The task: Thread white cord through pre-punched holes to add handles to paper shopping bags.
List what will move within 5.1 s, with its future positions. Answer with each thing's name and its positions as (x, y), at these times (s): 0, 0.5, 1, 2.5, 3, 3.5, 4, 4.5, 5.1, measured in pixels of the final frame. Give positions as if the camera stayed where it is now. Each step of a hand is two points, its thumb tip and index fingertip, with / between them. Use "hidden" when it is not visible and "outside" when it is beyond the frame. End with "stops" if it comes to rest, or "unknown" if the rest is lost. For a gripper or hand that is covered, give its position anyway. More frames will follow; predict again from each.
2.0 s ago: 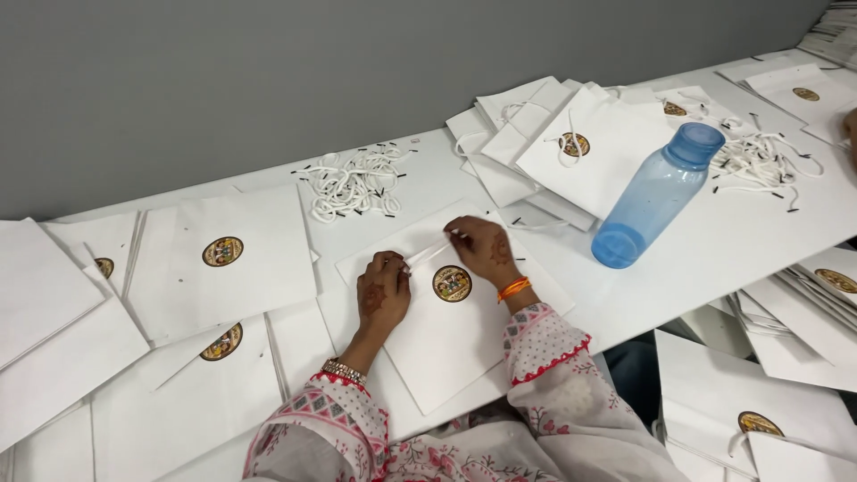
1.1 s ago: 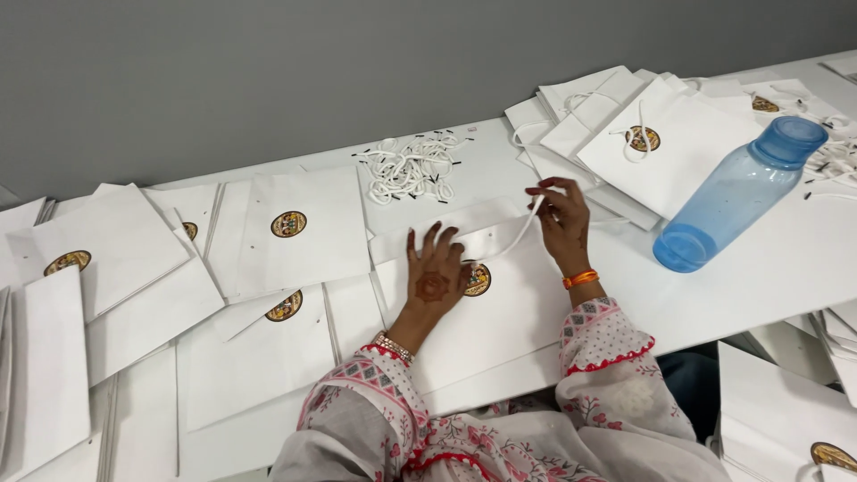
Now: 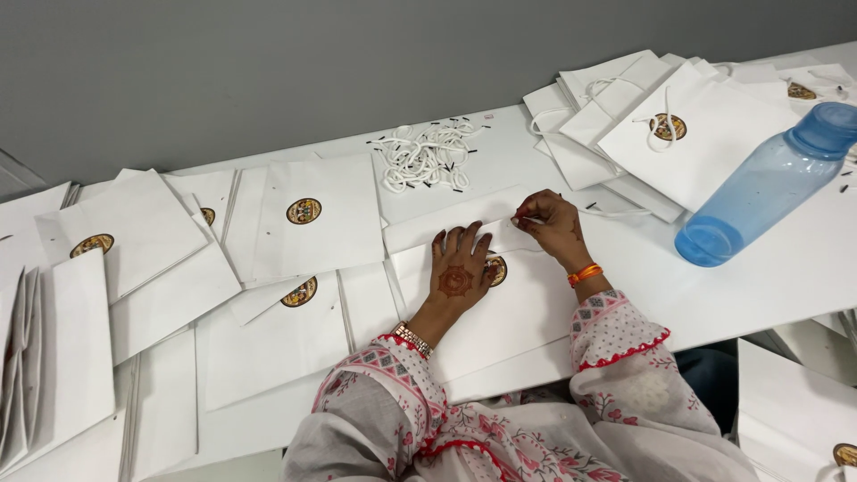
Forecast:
left hand: (493, 269)/(485, 235) (491, 268)/(487, 237) (484, 263)/(491, 236) (470, 258)/(480, 236) (481, 265)/(481, 239) (479, 265)/(482, 241) (479, 265)/(482, 242) (480, 265)/(483, 242) (491, 265)/(498, 254)
right hand: (515, 221)/(517, 216) (516, 233)/(517, 226) (510, 230)/(516, 223) (534, 212)/(522, 205) (501, 230)/(515, 213) (516, 218)/(512, 209) (511, 227)/(509, 219) stops

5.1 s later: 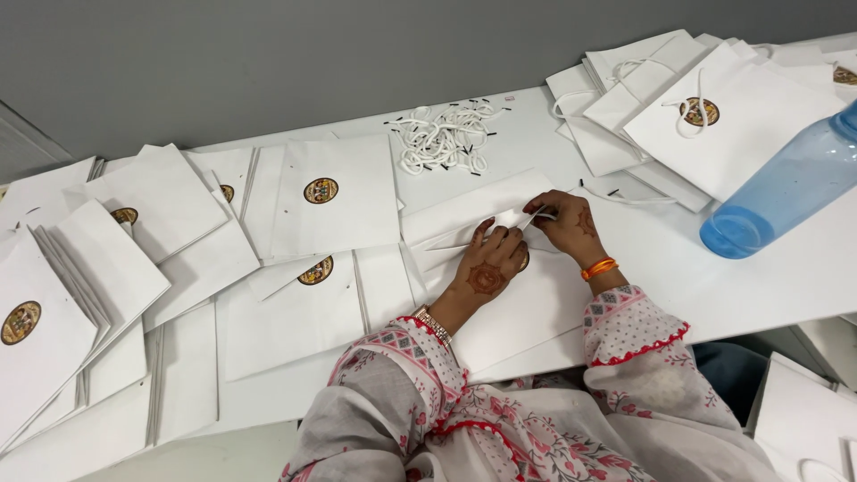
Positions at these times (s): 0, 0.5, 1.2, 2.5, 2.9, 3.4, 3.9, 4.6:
white paper bag with round logo: (501, 277) (504, 278) (507, 278) (516, 278) (521, 281) (532, 256) (490, 220) (494, 252)
white cord with black tips: (541, 246) (544, 249) (547, 250) (550, 242) (549, 250) (530, 235) (439, 206) (474, 234)
white cord with black tips: (643, 201) (643, 201) (643, 201) (625, 195) (617, 186) (655, 193) (638, 187) (649, 161)
left hand: (509, 256)/(517, 245) (509, 258)/(515, 245) (512, 257)/(514, 248) (494, 246)/(485, 222) (492, 250)/(476, 241) (468, 229)/(461, 226) (525, 248)/(533, 224) (454, 285)/(437, 209)
right hand: (536, 219)/(531, 208) (544, 218)/(531, 207) (537, 209)/(541, 205) (603, 192)/(608, 181) (613, 185)/(613, 184) (636, 191)/(637, 186) (597, 196)/(598, 189) (650, 162)/(654, 159)

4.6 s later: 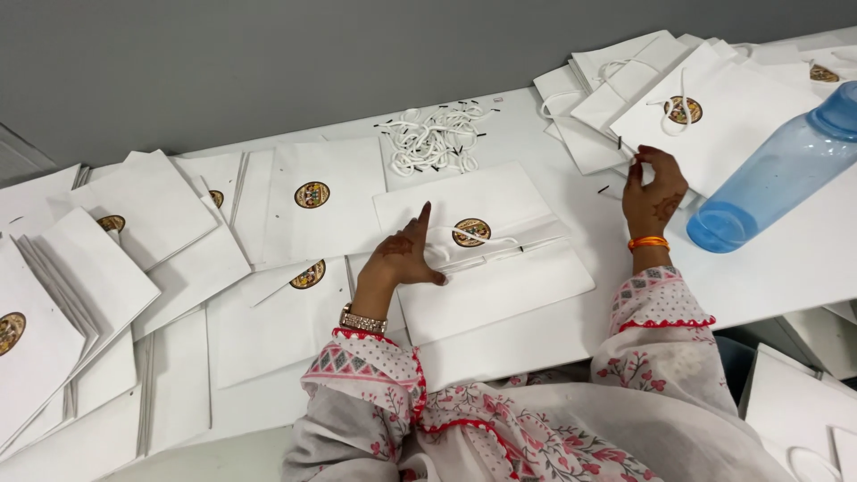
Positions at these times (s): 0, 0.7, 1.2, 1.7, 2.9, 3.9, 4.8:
white paper bag with round logo: (482, 252) (506, 257) stops
white cord with black tips: (635, 158) (631, 166) (627, 167) (624, 169) (556, 241) (552, 250) (555, 249)
left hand: (443, 286)/(425, 209) (460, 256)/(479, 220) (465, 253)/(477, 230) (462, 256)/(478, 232) (462, 254)/(472, 247) (460, 261)/(472, 251) (464, 262)/(475, 249)
right hand: (636, 159)/(640, 156) (632, 164)/(633, 160) (625, 167)/(627, 167) (623, 168)/(625, 167) (495, 247)/(495, 242) (493, 264)/(494, 260) (487, 273)/(482, 266)

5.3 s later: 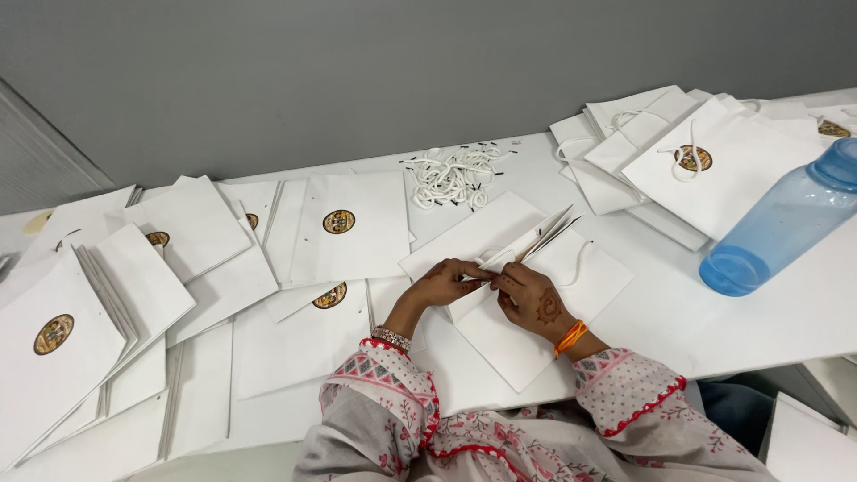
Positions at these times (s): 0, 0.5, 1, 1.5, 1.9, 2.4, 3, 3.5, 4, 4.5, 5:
white cord with black tips: (565, 281) (565, 280) (564, 281) (559, 280) (559, 281) (561, 277) (565, 278) (565, 276) (566, 270) (566, 261) (559, 266)
right hand: (504, 295)/(494, 287) (505, 284)/(506, 266) (504, 284)/(502, 266) (508, 279)/(508, 268) (508, 284)/(507, 276) (506, 284)/(505, 277) (507, 280)/(509, 278) (505, 282)/(505, 277) (505, 286)/(509, 280) (508, 283)/(513, 279) (549, 262)/(555, 262)

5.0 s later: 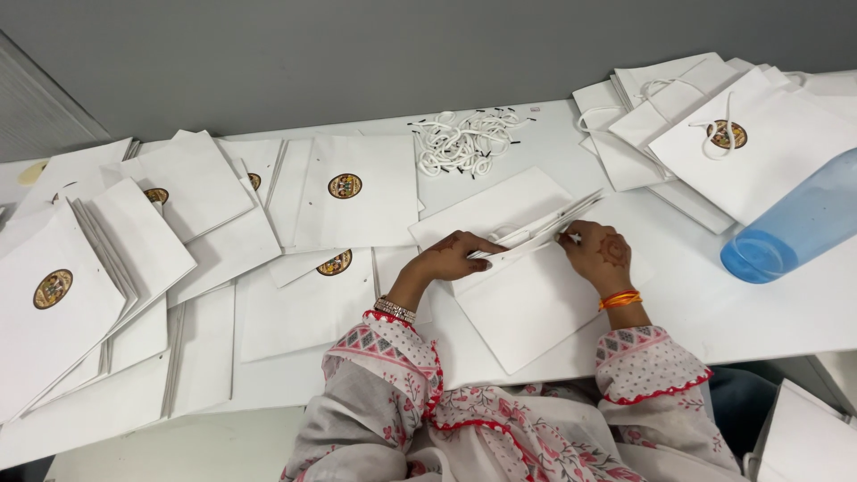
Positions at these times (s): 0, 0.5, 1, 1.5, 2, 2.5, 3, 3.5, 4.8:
white paper bag with round logo: (520, 265) (523, 270) (520, 268) (517, 275) (514, 271) (509, 270) (508, 273) (509, 272) (504, 293)
white cord with black tips: (569, 241) (567, 240) (565, 259) (571, 295) (592, 319) (567, 347) (556, 352) (551, 345) (510, 297)
left hand: (490, 266)/(506, 248) (487, 272)/(482, 257) (545, 258)/(546, 234) (560, 278)/(559, 277) (570, 350)/(578, 330) (556, 300)/(560, 285) (548, 285)/(554, 254) (540, 240)/(553, 248) (522, 273)/(545, 265)
right hand: (559, 237)/(566, 237) (610, 226)/(615, 229) (585, 235)/(584, 227) (623, 300)/(617, 290) (598, 297)/(578, 278) (600, 305)/(581, 281) (566, 304)/(559, 287) (583, 295)/(570, 281) (557, 287)/(554, 276)

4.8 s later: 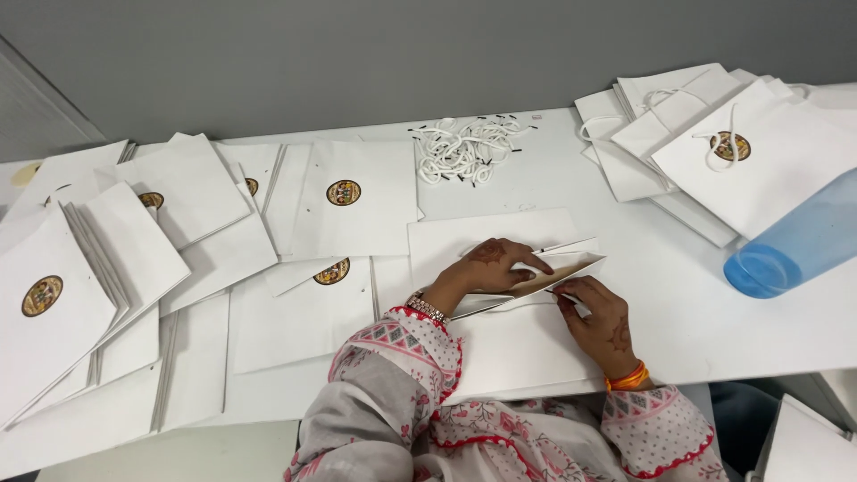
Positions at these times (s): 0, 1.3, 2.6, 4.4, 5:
white paper bag with round logo: (509, 301) (512, 297) (514, 297) (728, 135) (728, 135)
white cord with black tips: (516, 305) (522, 303) (567, 304) (681, 80) (681, 80)
white paper bag with round logo: (343, 201) (343, 201) (343, 201) (379, 175) (555, 250)
left hand: (528, 282)/(551, 274) (543, 289)/(554, 275) (551, 318)/(545, 291) (418, 212)/(414, 189) (538, 305)/(530, 310)
right hand: (563, 297)/(561, 286) (564, 300)/(561, 288) (569, 301)/(570, 296) (588, 213)/(581, 210) (660, 233)/(654, 227)

